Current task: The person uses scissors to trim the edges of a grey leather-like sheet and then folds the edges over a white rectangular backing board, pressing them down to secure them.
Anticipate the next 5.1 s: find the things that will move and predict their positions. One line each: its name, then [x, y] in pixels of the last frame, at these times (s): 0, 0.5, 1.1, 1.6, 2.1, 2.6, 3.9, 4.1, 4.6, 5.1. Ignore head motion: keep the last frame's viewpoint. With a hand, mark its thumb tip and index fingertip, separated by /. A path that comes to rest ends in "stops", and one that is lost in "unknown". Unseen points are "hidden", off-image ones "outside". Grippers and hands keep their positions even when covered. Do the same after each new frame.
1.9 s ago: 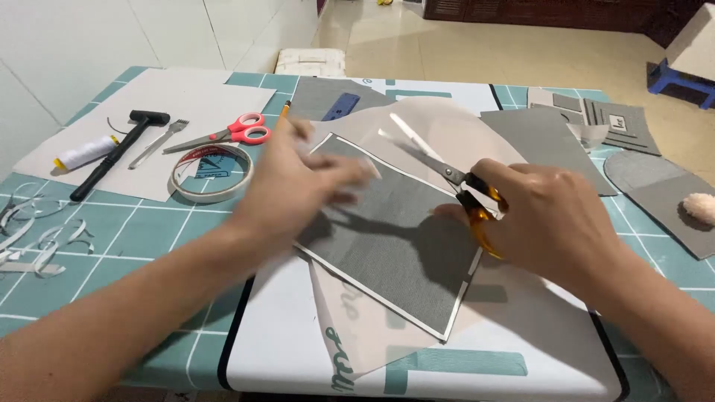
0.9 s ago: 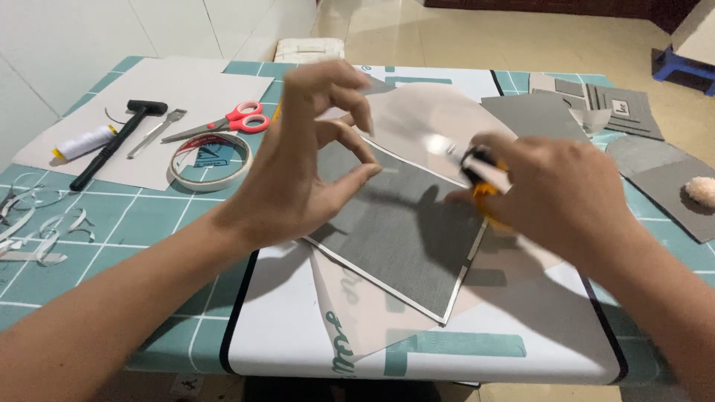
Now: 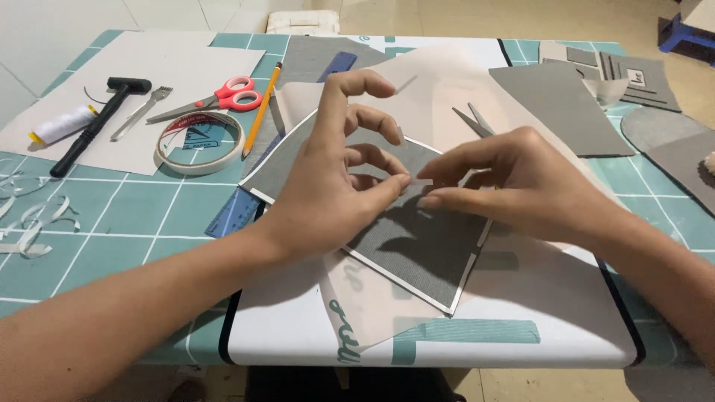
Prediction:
grey sheet with white taped edges: [385, 214] [385, 214] [385, 214] [385, 214] [385, 214] [385, 214] [364, 202] stops
long white tape strip: [406, 85] [412, 98] [414, 86] [425, 106] [405, 92] [402, 96] [467, 235] [486, 229] [545, 213] [542, 219]
short white tape strip: [401, 135] [408, 141] [440, 166] [429, 174] [406, 156] [406, 147] hidden hidden hidden hidden
short white tape strip: [418, 181] [425, 183] [445, 210] [443, 223] [424, 190] [424, 182] [448, 133] hidden hidden hidden
left hand: [408, 178]/[389, 100] [416, 181]/[394, 111] [431, 199]/[404, 109] [430, 225]/[413, 124] [419, 195]/[397, 109] [419, 180]/[394, 111] [427, 248]/[445, 234] [431, 261]/[481, 184] [445, 285]/[505, 208] [446, 282]/[503, 213]
right hand: [427, 203]/[416, 189] [437, 175]/[429, 180] [451, 212]/[484, 183] [446, 219]/[494, 186] [435, 182]/[462, 164] [431, 186]/[424, 195] [456, 166]/[456, 141] [461, 186]/[447, 141] [434, 172]/[420, 129] [435, 173]/[418, 134]

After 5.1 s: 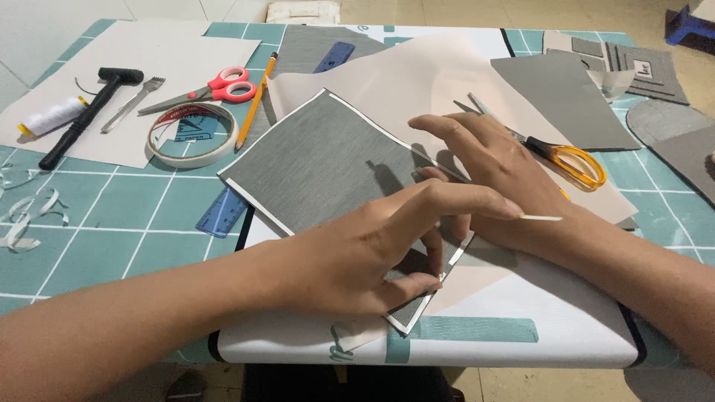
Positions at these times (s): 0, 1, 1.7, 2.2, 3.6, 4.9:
left hand: [442, 282]/[501, 211] [430, 280]/[518, 283] [430, 277]/[511, 271] [424, 280]/[506, 267] [415, 280]/[495, 262] [413, 278]/[487, 261]
right hand: [433, 168]/[415, 128] [427, 173]/[412, 129] stops

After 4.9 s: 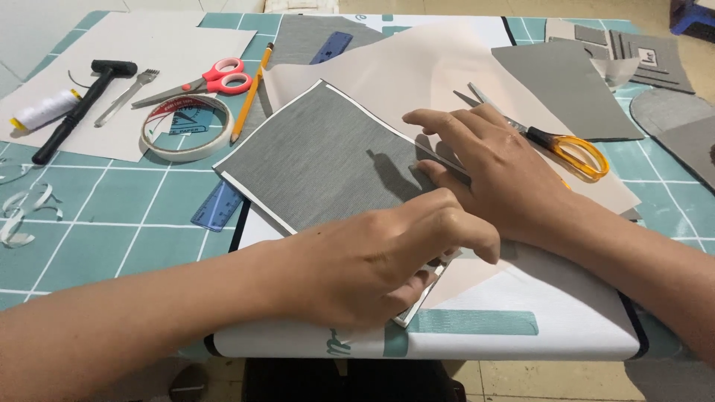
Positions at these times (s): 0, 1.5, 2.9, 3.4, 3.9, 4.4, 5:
long white tape strip: hidden [480, 280] [449, 164] [447, 165] [446, 169] [448, 171] [510, 281]
short white tape strip: hidden [447, 208] [413, 193] [413, 195] [413, 196] [415, 198] hidden
left hand: [410, 271]/[485, 253] [427, 271]/[456, 264] [438, 287]/[431, 169] [434, 283]/[429, 170] [435, 281]/[429, 172] [435, 281]/[429, 174] [411, 281]/[466, 271]
right hand: [421, 167]/[409, 120] [429, 178]/[429, 100] [448, 266]/[464, 109] [445, 268]/[459, 114] [454, 265]/[466, 120] [460, 265]/[472, 123] [482, 267]/[473, 122]

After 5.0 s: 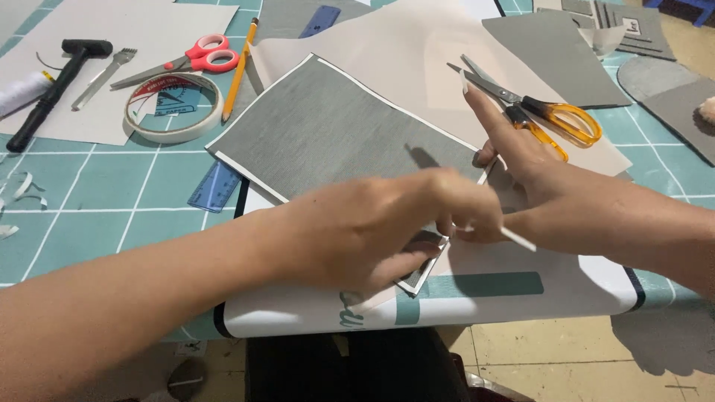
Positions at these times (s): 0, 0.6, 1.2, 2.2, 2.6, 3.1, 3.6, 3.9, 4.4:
long white tape strip: [518, 239] [516, 242] [507, 205] [495, 185] [496, 192] [503, 215] [502, 221] [476, 208] [472, 243]
short white tape strip: hidden hidden hidden [441, 211] [440, 213] [446, 224] [444, 227] [437, 223] [482, 202]
short white tape strip: [464, 82] [463, 85] [461, 88] [463, 96] [467, 100] stops
left hand: [418, 249]/[476, 231] [433, 240]/[478, 233] [422, 236]/[481, 199] [431, 232]/[468, 183] [434, 231]/[469, 188] [426, 232]/[472, 209] [421, 237]/[473, 210] [433, 236]/[455, 199] [422, 241]/[454, 219]
right hand: [485, 233]/[469, 89] [515, 228]/[468, 98] [459, 231]/[470, 94] [451, 213]/[469, 101] [454, 214]/[472, 104] [454, 215]/[469, 108] [451, 212]/[465, 108] [452, 213]/[470, 105] [466, 224]/[467, 115]

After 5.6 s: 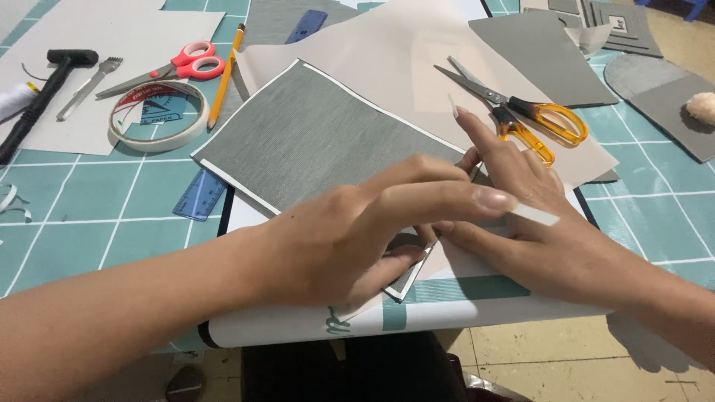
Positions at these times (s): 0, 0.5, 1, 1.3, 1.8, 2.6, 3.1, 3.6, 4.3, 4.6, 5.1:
long white tape strip: [534, 214] [528, 262] [515, 260] [516, 270] [513, 306] [490, 309] [487, 322] [482, 308] [462, 300] [452, 278] [449, 279]
left hand: [411, 251]/[490, 202] [432, 241]/[487, 241] [423, 238]/[476, 241] [430, 244]/[480, 252] [431, 257]/[482, 286] [430, 288]/[454, 291] [431, 299]/[453, 301] [436, 294]/[443, 296] [432, 307]/[430, 280] [440, 295]/[422, 263] [430, 289]/[426, 246]
right hand: [446, 220]/[459, 114] [463, 226]/[459, 113] [457, 230]/[456, 115] [456, 231]/[457, 116] [443, 224]/[451, 117] [437, 234]/[446, 117] [441, 233]/[447, 114] [443, 235]/[452, 112] [455, 235]/[458, 105] [448, 241]/[456, 106] [451, 236]/[458, 101]

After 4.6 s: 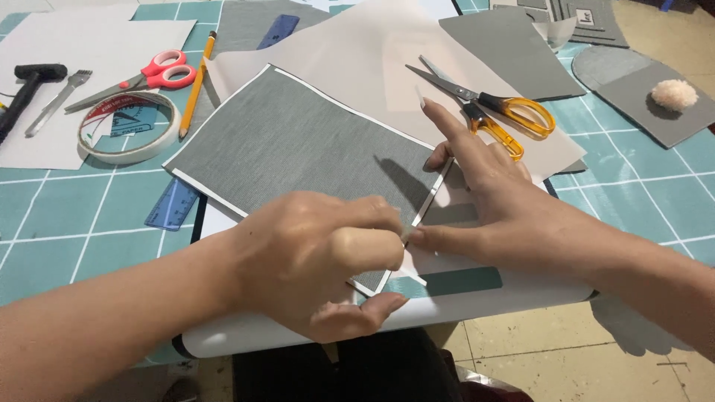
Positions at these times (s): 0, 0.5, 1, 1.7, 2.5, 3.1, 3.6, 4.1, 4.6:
long white tape strip: [413, 277] [411, 278] [408, 280] [411, 274] [411, 291] [410, 287] [411, 287] [420, 200] [426, 206]
short white tape strip: [420, 96] [422, 94] [419, 85] [412, 99] [419, 101] [417, 102] [420, 102] [447, 91] hidden
left hand: [402, 295]/[383, 264] [395, 289]/[384, 247] [395, 293]/[383, 260] [393, 299]/[398, 253] [397, 303]/[398, 265] [396, 304]/[395, 266] [399, 305]/[400, 267] [394, 248]/[388, 190] [390, 248]/[398, 179]
right hand: [417, 240]/[420, 106] [420, 234]/[422, 101] [416, 237]/[422, 93] [428, 230]/[414, 111] [422, 223]/[420, 111] [421, 237]/[417, 111] [440, 227]/[420, 114] [430, 230]/[449, 99] [427, 205]/[433, 240]

